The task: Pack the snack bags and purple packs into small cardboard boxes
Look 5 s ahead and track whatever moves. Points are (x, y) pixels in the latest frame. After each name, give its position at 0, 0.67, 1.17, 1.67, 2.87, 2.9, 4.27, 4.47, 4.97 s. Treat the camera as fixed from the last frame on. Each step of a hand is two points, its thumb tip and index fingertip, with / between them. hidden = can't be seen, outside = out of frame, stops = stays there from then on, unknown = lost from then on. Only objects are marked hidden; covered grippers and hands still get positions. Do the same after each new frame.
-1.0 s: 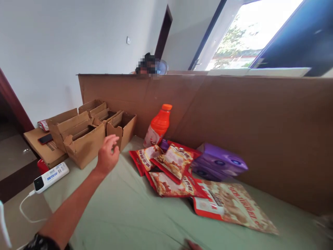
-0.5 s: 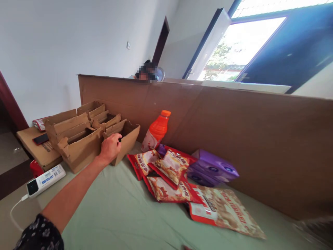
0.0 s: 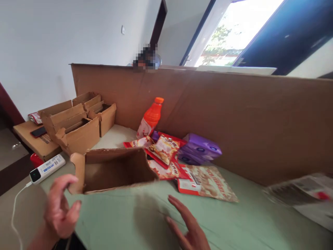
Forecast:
small cardboard box: (114, 170) (178, 227) (144, 204) (147, 203) (197, 214) (197, 214) (204, 216) (204, 210) (192, 203)
large beige and red squirrel snack bag: (206, 182) (206, 182) (206, 182) (250, 222) outside outside (185, 196) stops
left hand: (77, 197)/(75, 179) (127, 221)/(125, 196) (112, 197)/(110, 191) (115, 200)/(111, 194) outside/(146, 242) outside/(144, 242) (179, 177)/(184, 178) (148, 185)/(154, 173) (153, 191)/(158, 178)

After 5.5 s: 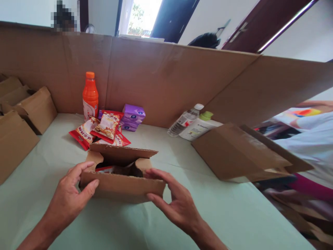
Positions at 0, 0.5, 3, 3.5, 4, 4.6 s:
small cardboard box: (122, 176) (122, 175) hidden hidden (304, 229) (304, 229)
small cardboard box: (15, 144) (15, 144) (15, 144) (40, 157) (89, 194) (88, 194)
left hand: (94, 178)/(94, 162) (94, 173)/(97, 152) (43, 177)/(47, 163) outside/(11, 177) (35, 242)/(54, 236) (28, 230)/(37, 227)
right hand: (148, 190)/(149, 170) (144, 183)/(143, 157) unknown

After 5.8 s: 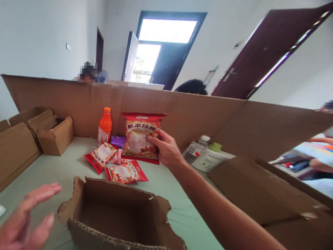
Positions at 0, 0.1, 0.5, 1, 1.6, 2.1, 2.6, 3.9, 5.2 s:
small cardboard box: (119, 215) (119, 215) (119, 215) (125, 233) (127, 221) (124, 220) (126, 221) (105, 217) hidden
red walnut snack bag: (142, 138) (146, 134) (103, 181) (155, 197) (104, 223) (118, 220) (118, 220) hidden hidden
right hand: (145, 137)/(147, 132) (151, 133)/(150, 126) (122, 176)/(117, 163) (155, 203)/(152, 210) (125, 218)/(123, 217) (145, 210)/(138, 211) (166, 237)/(152, 228) outside/(123, 204) unknown

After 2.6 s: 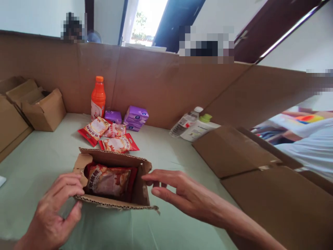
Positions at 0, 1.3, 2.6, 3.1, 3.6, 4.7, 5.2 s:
small cardboard box: (116, 181) (98, 180) hidden (205, 148) stops
small cardboard box: (45, 110) (45, 110) (45, 110) (45, 110) (41, 121) (108, 182) (120, 182)
red nut snack bag: (118, 144) (118, 144) (118, 144) (118, 144) (118, 144) (118, 144) (127, 151)
left hand: (79, 198)/(86, 193) (74, 180)/(81, 170) (113, 187)/(117, 180) (47, 122)/(47, 116) (29, 125)/(31, 124) (84, 201)/(78, 185) (84, 200)/(83, 183)
right hand: (147, 186)/(137, 182) (121, 209)/(112, 167) unknown

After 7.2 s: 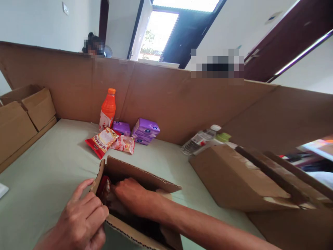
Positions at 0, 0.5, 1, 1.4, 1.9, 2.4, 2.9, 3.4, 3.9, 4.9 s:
small cardboard box: (138, 205) (136, 199) (138, 203) (140, 207) (138, 208) (140, 207) (141, 205) (136, 206) (143, 195) (278, 231)
red nut snack bag: (112, 196) (125, 202) (125, 202) (125, 202) (125, 202) (125, 202) hidden hidden hidden hidden
pink peach jelly bag: (124, 144) (124, 144) (125, 145) (217, 148) (128, 208) (128, 209) (132, 206) hidden hidden hidden
right hand: (121, 198)/(118, 198) (149, 143)/(150, 148) (130, 142)/(131, 143) (215, 155)/(216, 151) (156, 216)/(159, 229) (152, 211)/(146, 215) (170, 226)/(156, 214) (163, 245)/(156, 197) (170, 243)/(153, 192) unknown

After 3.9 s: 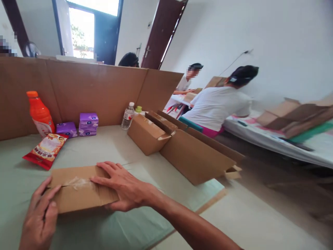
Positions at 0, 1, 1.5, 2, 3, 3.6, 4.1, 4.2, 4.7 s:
small cardboard box: (82, 189) (164, 161) stops
small cardboard box: outside outside outside outside (25, 213) (39, 219) (49, 211) (46, 212) (54, 208)
red walnut snack bag: (47, 150) (47, 150) (47, 150) (47, 150) (53, 157) (24, 211) (27, 226) (18, 221) (18, 221)
left hand: (55, 202)/(62, 187) (70, 211)/(78, 200) outside outside outside outside outside outside (19, 233)/(12, 213)

